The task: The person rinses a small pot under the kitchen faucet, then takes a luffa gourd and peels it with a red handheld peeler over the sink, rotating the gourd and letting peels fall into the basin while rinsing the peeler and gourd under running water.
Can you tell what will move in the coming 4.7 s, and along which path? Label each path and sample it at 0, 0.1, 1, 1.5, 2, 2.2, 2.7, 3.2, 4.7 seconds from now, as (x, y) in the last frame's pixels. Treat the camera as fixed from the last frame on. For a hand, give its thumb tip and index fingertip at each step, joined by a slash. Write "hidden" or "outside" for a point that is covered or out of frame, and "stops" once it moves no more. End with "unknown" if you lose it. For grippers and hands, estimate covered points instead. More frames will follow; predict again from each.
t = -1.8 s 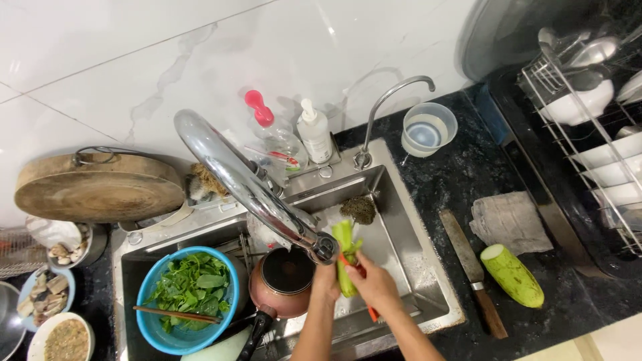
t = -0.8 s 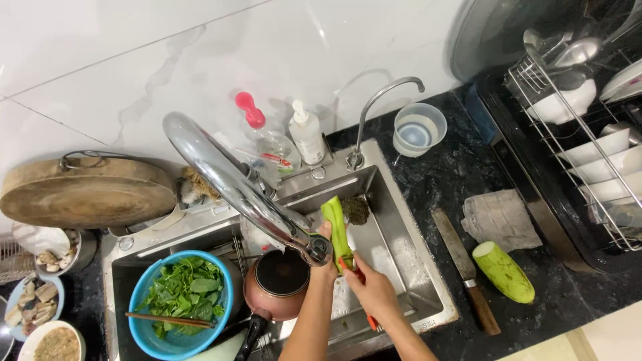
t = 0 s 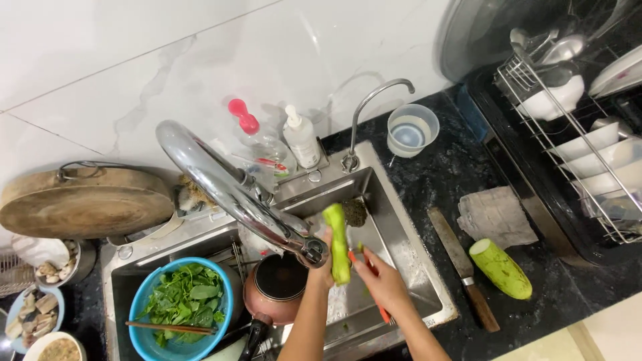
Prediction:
slender pale green luffa piece: (339, 245) (346, 255) (345, 264) (339, 245) (343, 246) (349, 265) (352, 275) (342, 255) (342, 267)
red handheld peeler: (370, 284) (373, 272) (365, 275) (356, 300) (378, 284) (382, 265) (373, 267) (358, 290) (374, 277)
left hand: (327, 228)/(341, 235) (336, 239)/(345, 235) (338, 245)/(339, 236) (326, 228)/(337, 227) (333, 229)/(347, 237) (346, 245)/(357, 247) (349, 250)/(359, 251) (331, 236)/(341, 237) (339, 245)/(349, 254)
right hand: (357, 265)/(364, 249) (359, 253)/(367, 237) (350, 258)/(362, 241) (341, 282)/(353, 263) (365, 266)/(373, 250) (367, 247)/(379, 230) (360, 247)/(374, 232) (345, 271)/(356, 254) (364, 258)/(376, 237)

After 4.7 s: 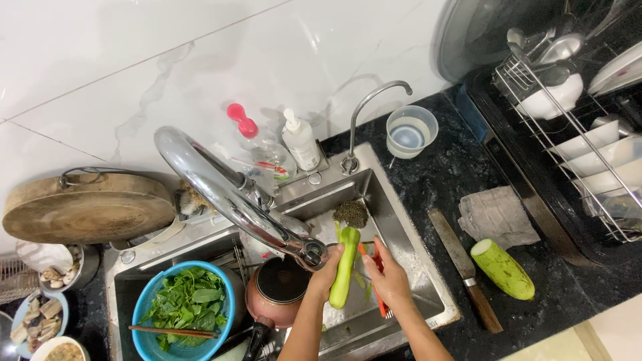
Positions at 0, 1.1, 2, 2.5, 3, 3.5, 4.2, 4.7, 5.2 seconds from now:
slender pale green luffa piece: (344, 268) (350, 274) (348, 245) (345, 266) (347, 275) (348, 271) (353, 273) (344, 260) (334, 238)
red handheld peeler: (376, 278) (367, 280) (367, 296) (375, 277) (370, 270) (367, 268) (368, 270) (357, 292) (375, 306)
left hand: (341, 246)/(351, 255) (346, 249)/(355, 251) (341, 224)/(349, 227) (341, 243)/(353, 253) (344, 249)/(356, 253) (342, 246)/(355, 252) (346, 247)/(362, 253) (334, 236)/(345, 239) (323, 217)/(335, 227)
right hand: (365, 259)/(377, 237) (356, 257)/(370, 247) (354, 279)/(361, 248) (366, 255)/(379, 240) (359, 249)/(373, 236) (358, 246)/(371, 236) (359, 249)/(374, 238) (344, 272)/(355, 257) (362, 284)/(375, 261)

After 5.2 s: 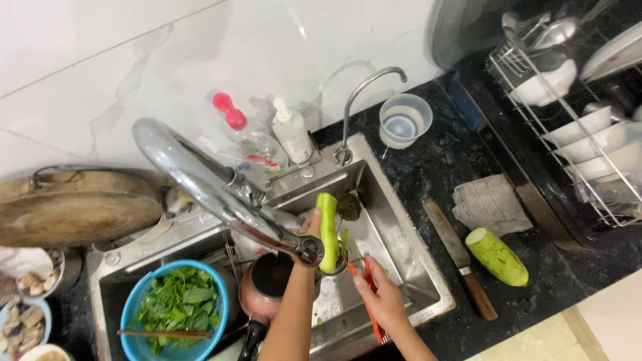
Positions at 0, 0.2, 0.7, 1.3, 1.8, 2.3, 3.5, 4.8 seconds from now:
slender pale green luffa piece: (327, 233) (342, 251) (342, 265) (345, 267) (337, 252) (345, 259) (331, 242) (351, 268)
red handheld peeler: (370, 300) (358, 282) (368, 266) (366, 265) (353, 294) (370, 262) (356, 311) (369, 264)
left hand: (316, 211)/(328, 221) (332, 227)/(343, 233) (338, 238)/(351, 246) (340, 241)/(354, 246) (325, 229)/(341, 229) (340, 231)/(352, 243) (314, 218)/(331, 222) (344, 239)/(355, 239)
right hand: (357, 278)/(369, 255) (344, 267)/(347, 242) (357, 246)/(371, 230) (356, 243)/(369, 230) (338, 272)/(346, 260) (360, 240)/(372, 226) (339, 292)/(348, 270) (360, 241)/(373, 228)

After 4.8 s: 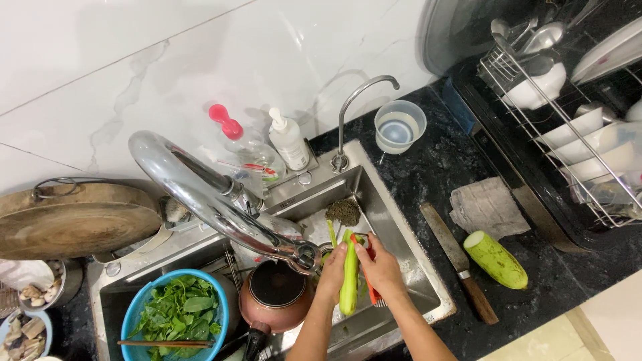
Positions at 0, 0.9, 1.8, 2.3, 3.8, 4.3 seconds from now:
slender pale green luffa piece: (350, 274) (351, 267) (329, 241) (338, 257) (333, 249) (343, 249)
red handheld peeler: (368, 269) (369, 263) (358, 331) (373, 292) (357, 315) (362, 295)
left hand: (343, 244)/(354, 244) (344, 238)/(353, 237) (314, 219)/(326, 219) (329, 230)/(342, 237) (322, 221)/(330, 223) (338, 221)/(344, 226)
right hand: (358, 246)/(372, 233) (360, 241)/(373, 229) (337, 312)/(341, 302) (364, 268)/(370, 254) (339, 292)/(346, 278) (349, 279)/(352, 254)

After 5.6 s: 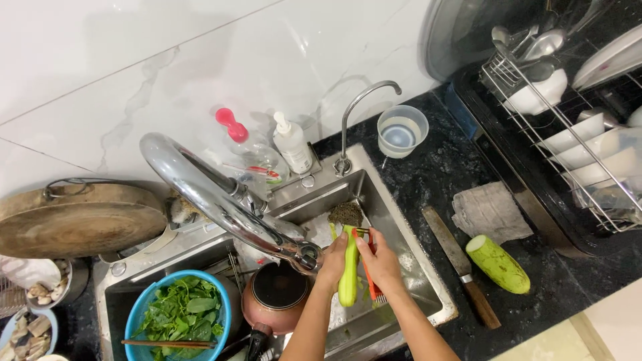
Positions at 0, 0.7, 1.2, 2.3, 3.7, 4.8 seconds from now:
slender pale green luffa piece: (349, 267) (350, 261) (347, 259) (338, 247) (339, 263) (351, 270)
red handheld peeler: (369, 264) (370, 259) (360, 273) (355, 293) (374, 282) (368, 267)
left hand: (343, 235)/(353, 235) (344, 229)/(353, 231) (337, 227)/(345, 233) (326, 218)/(339, 227) (333, 232)/(346, 239) (345, 235)/(347, 235)
right hand: (359, 240)/(372, 229) (361, 234)/(372, 225) (351, 249)/(356, 241) (342, 272)/(350, 259) (364, 262)/(377, 243) (358, 246)/(372, 234)

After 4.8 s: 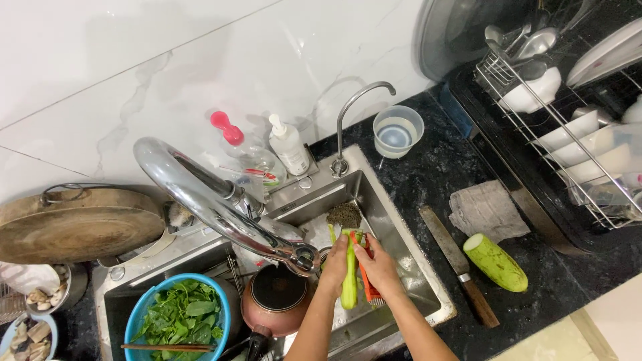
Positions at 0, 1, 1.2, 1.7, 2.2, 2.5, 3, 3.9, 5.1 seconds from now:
slender pale green luffa piece: (349, 271) (325, 231) (334, 243) (333, 249) (327, 241) (336, 267) (313, 290) (306, 291) (315, 270)
red handheld peeler: (366, 268) (367, 316) (357, 308) (373, 299) (365, 321) (374, 270) (371, 260) (357, 262) (368, 277)
left hand: (343, 236)/(345, 236) (306, 201)/(328, 214) (316, 217)/(335, 226) (321, 222)/(344, 228) (312, 215)/(332, 231) (329, 236)/(347, 253) (325, 261)/(334, 268) (316, 265)/(323, 278) (249, 261)/(299, 242)
right hand: (356, 246)/(370, 234) (359, 296)/(363, 280) (346, 300)/(352, 268) (361, 279)/(369, 258) (349, 304)/(357, 280) (359, 276)/(368, 240) (356, 278)/(342, 249) (341, 281)/(322, 254) (349, 269)/(349, 265)

